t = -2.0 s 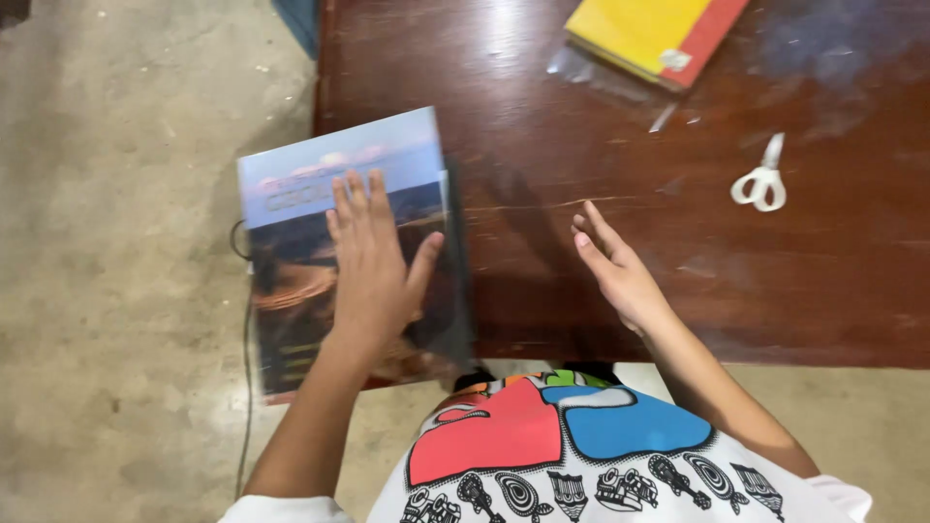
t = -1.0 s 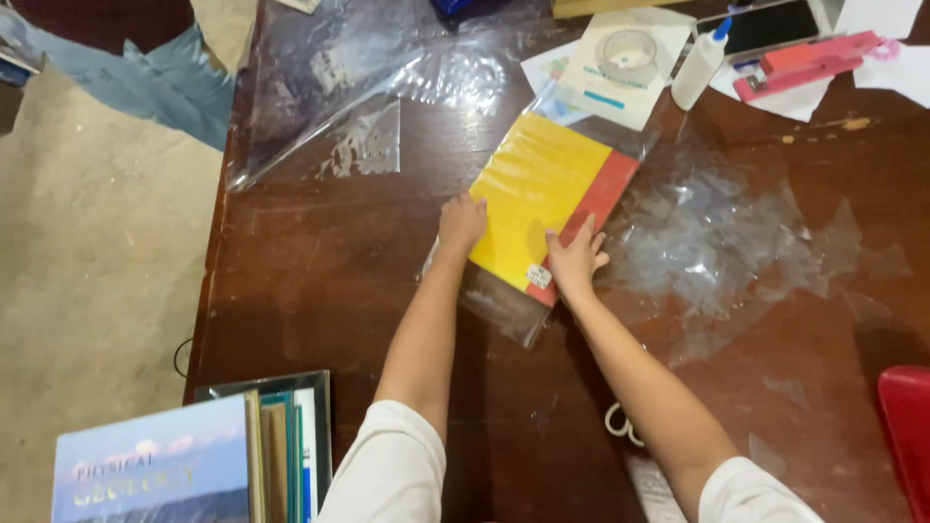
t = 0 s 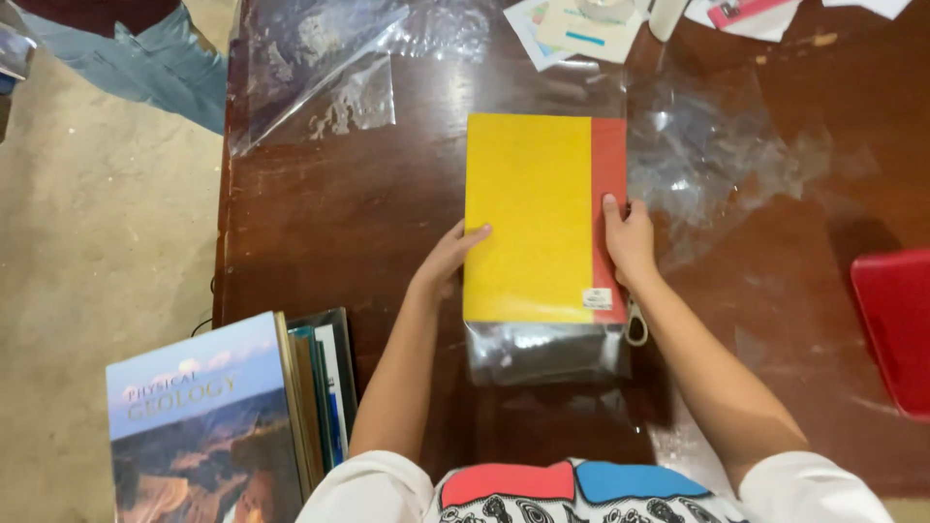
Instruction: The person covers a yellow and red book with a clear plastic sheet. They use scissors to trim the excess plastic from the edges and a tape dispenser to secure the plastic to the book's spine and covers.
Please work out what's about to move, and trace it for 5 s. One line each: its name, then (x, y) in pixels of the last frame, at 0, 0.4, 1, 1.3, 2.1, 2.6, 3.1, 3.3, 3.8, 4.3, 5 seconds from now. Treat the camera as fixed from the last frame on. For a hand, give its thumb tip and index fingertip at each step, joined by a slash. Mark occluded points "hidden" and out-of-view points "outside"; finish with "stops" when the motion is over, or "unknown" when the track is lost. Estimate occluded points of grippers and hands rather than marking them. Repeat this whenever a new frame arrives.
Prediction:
yellow and red book in clear plastic: (545, 219) (548, 355) (520, 373) (546, 344) (651, 343) (673, 331) (698, 346) (690, 340) stops
white-handled scissors: (636, 323) (636, 323) (636, 323) (718, 291) (794, 272) (856, 253) (796, 307) (851, 306) (901, 280) (879, 255) (815, 243)
left hand: (487, 228)/(475, 218) (476, 360)/(470, 344) (476, 387)/(464, 375) (524, 360)/(506, 357) (599, 365)/(599, 303) (636, 358)/(608, 297) (691, 408)/(633, 352) (693, 382)/(643, 339) (696, 369)/(650, 320) (686, 340)/(648, 294) (753, 218)/(743, 216)
right hand: (605, 199)/(613, 204) (623, 326)/(614, 310) (621, 324)/(625, 315) (691, 299)/(674, 282) (758, 287)/(768, 263) (784, 255)/(785, 234) (736, 292)/(730, 274) (753, 285)/(783, 262) (804, 267)/(831, 249) (778, 254)/(794, 238) (765, 270)/(779, 259)

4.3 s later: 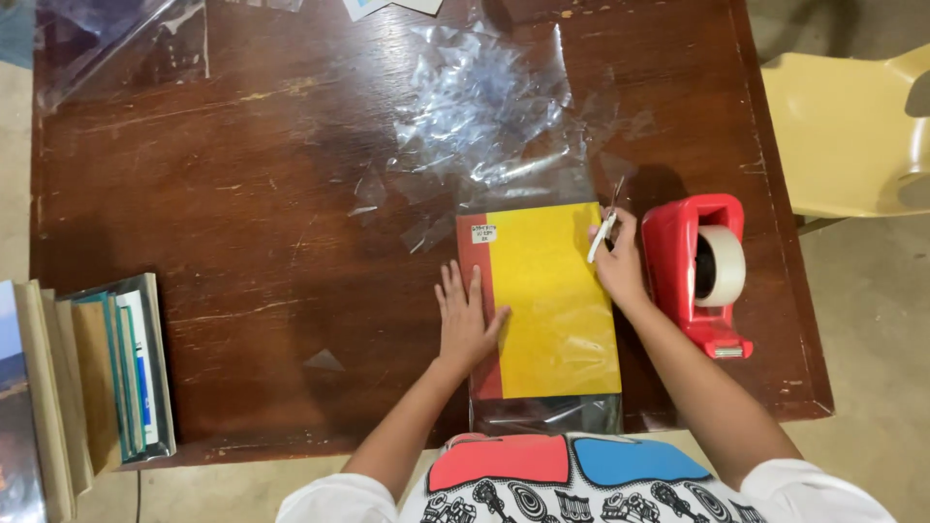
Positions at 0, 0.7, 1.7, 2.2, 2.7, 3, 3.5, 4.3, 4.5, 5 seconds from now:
white-handled scissors: (609, 221) (591, 228) (579, 224) (578, 217) (584, 217) (582, 205) (577, 205) (561, 206) (560, 208) (550, 202)
left hand: (509, 309)/(475, 265) (588, 191)/(585, 189) (551, 198)/(552, 201) (548, 195)/(552, 200) (552, 198)/(554, 202) (551, 202)/(554, 200) (549, 199)/(554, 197) (546, 199)/(550, 196) (530, 193)/(536, 186) (531, 191)/(537, 184)
right hand: (590, 224)/(611, 209) (593, 241)/(613, 231) (570, 238)/(584, 235) (571, 234)/(581, 227) (580, 237)/(584, 220) (579, 228)/(585, 214) (575, 229)/(580, 217) (563, 224)/(579, 197) (561, 226)/(579, 200) (555, 220)/(572, 192)

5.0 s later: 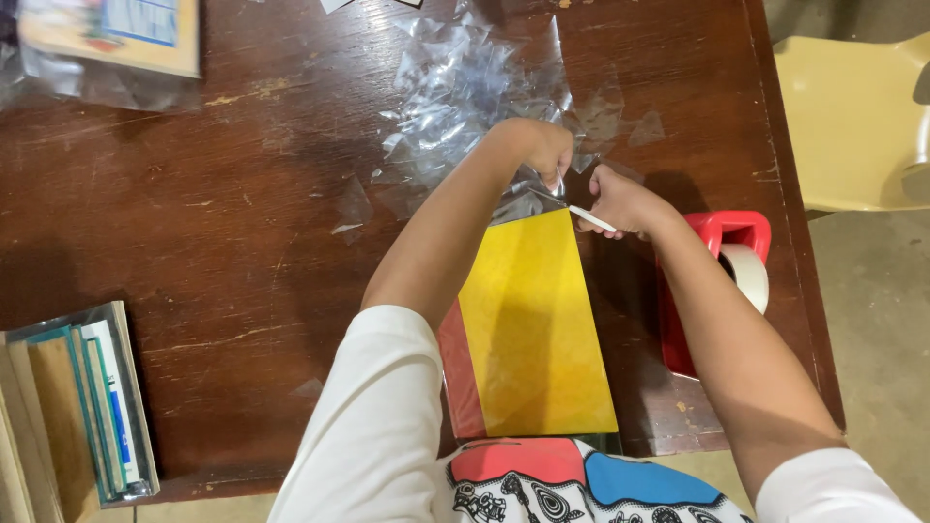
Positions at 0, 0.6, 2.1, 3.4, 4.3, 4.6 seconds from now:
yellow and red book in clear plastic: (526, 324) (526, 324) (523, 315) (606, 275) (606, 297) (606, 297)
white-handled scissors: (573, 209) (560, 204) (605, 330) (609, 338) (516, 261) (507, 251)
left hand: (549, 192)/(555, 183) (545, 192)/(548, 184) (466, 297)/(420, 285) (564, 244)/(539, 224) (508, 197)/(500, 198) (508, 201)/(493, 197)
right hand: (577, 229)/(595, 196) (564, 220)/(580, 190) (580, 336)/(610, 314) (578, 352)/(594, 311) (520, 241)/(499, 266) (514, 229)/(493, 252)

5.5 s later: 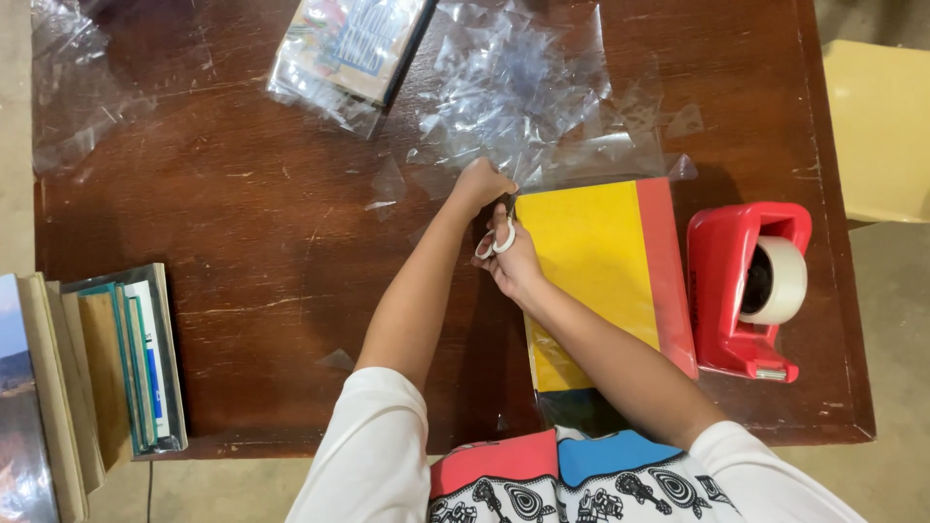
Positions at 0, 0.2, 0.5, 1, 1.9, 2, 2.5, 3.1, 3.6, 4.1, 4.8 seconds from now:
white-handled scissors: (503, 227) (503, 226) (516, 207) (554, 169) (626, 253) (631, 292) (631, 295) (627, 333) (628, 421) (634, 445) (621, 439)
clear plastic offcut: hidden hidden hidden (484, 185) (441, 250) stops
left hand: (510, 192)/(501, 189) (510, 194)/(500, 189) (504, 184)/(500, 190) (487, 183)/(470, 179) (560, 335)/(544, 289) (559, 368)/(540, 324) (544, 386)/(531, 380) (544, 392)/(546, 387) (568, 401)/(570, 395) (571, 411)/(570, 404) (580, 414)/(577, 406)
right hand: (502, 202)/(490, 223) (504, 200)/(492, 222) (518, 180)/(505, 205) (552, 147)/(543, 172) (605, 254)/(628, 247) (611, 289)/(627, 280) (610, 296)/(611, 293) (605, 344)/(603, 338) (628, 446)/(639, 444) (640, 464)/(635, 458) (610, 455)/(623, 458)

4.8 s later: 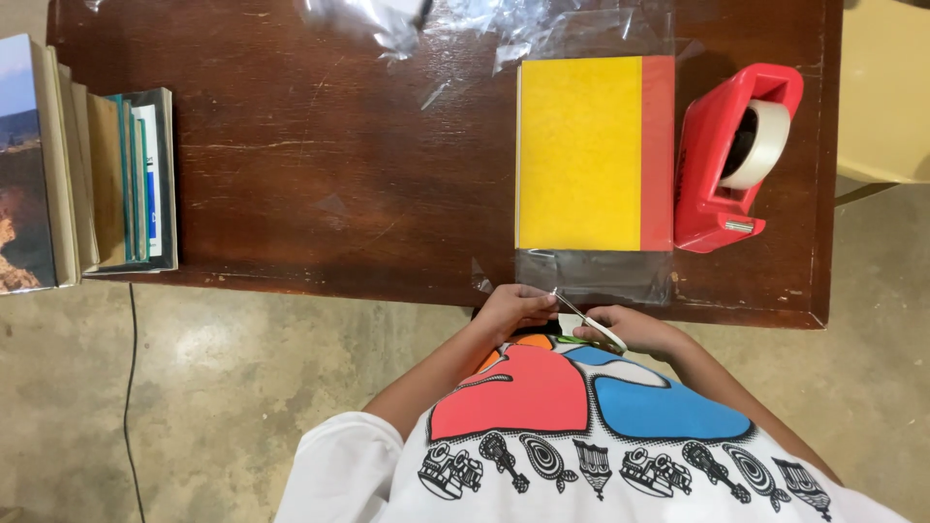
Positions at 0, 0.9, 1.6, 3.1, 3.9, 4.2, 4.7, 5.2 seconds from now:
white-handled scissors: (589, 321) (594, 316) (578, 303) (593, 257) (616, 175) (595, 141) (619, 169) (619, 169)
Skinny Grilling book in clear plastic: (371, 12) (371, 12) (371, 12) (371, 12) (371, 12) (371, 12) (393, 34) (409, 59)
clear plastic offcut: hidden hidden (535, 275) (484, 168) hidden hidden hidden hidden
left hand: (552, 300)/(551, 300) (553, 300)/(551, 299) (552, 302)/(553, 301) (485, 184)/(478, 175) (573, 41)/(582, 23) (500, 171)/(499, 145) (390, 115)/(360, 86) (400, 86)/(375, 90)
right hand: (576, 334)/(588, 340) (581, 329)/(594, 336) (570, 315)/(583, 324) (583, 280)/(589, 281) (602, 206)/(619, 194) (599, 172)/(606, 162) (463, 125)/(482, 82) (454, 71)/(491, 46)

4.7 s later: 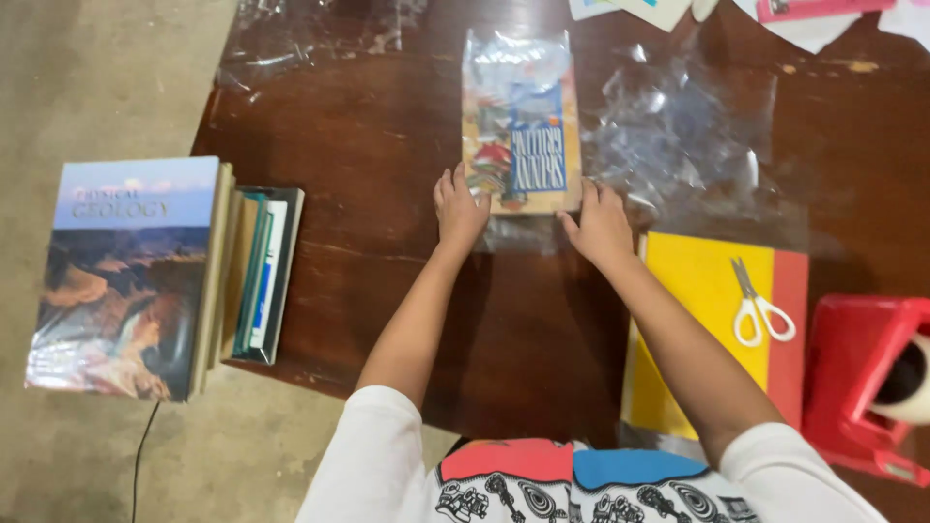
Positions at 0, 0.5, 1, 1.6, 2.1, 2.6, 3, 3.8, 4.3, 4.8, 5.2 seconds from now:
yellow and red book in clear plastic: (716, 341) (716, 341) (716, 341) (716, 341) (716, 341) (716, 341) (716, 341) (762, 313) (897, 336) (857, 322) outside
white-handled scissors: (754, 302) (754, 302) (754, 302) (754, 302) (754, 302) (737, 267) (729, 269) (751, 274) (756, 278) (773, 281) (783, 289)
Skinny Grilling book in clear plastic: (522, 138) (518, 152) (499, 204) (485, 296) (473, 278) (486, 261) stops
left hand: (487, 195)/(462, 166) (493, 164)/(463, 162) (493, 249)/(478, 242) (457, 320)/(473, 305) (443, 327)/(416, 297) (625, 366)/(612, 320) (641, 312)/(602, 296) (643, 288)/(622, 290) (717, 274)/(704, 221) (675, 293)/(729, 288) (710, 270)/(737, 281)
right hand: (562, 217)/(586, 180) (554, 162)/(593, 144) (538, 157)/(547, 146) (499, 252)/(502, 222) (497, 290)/(514, 253) (721, 295)/(735, 281) (718, 284)/(731, 266) (730, 287)/(747, 273) (737, 294)/(749, 273) (756, 298)/(763, 277) (758, 304)/(766, 280)

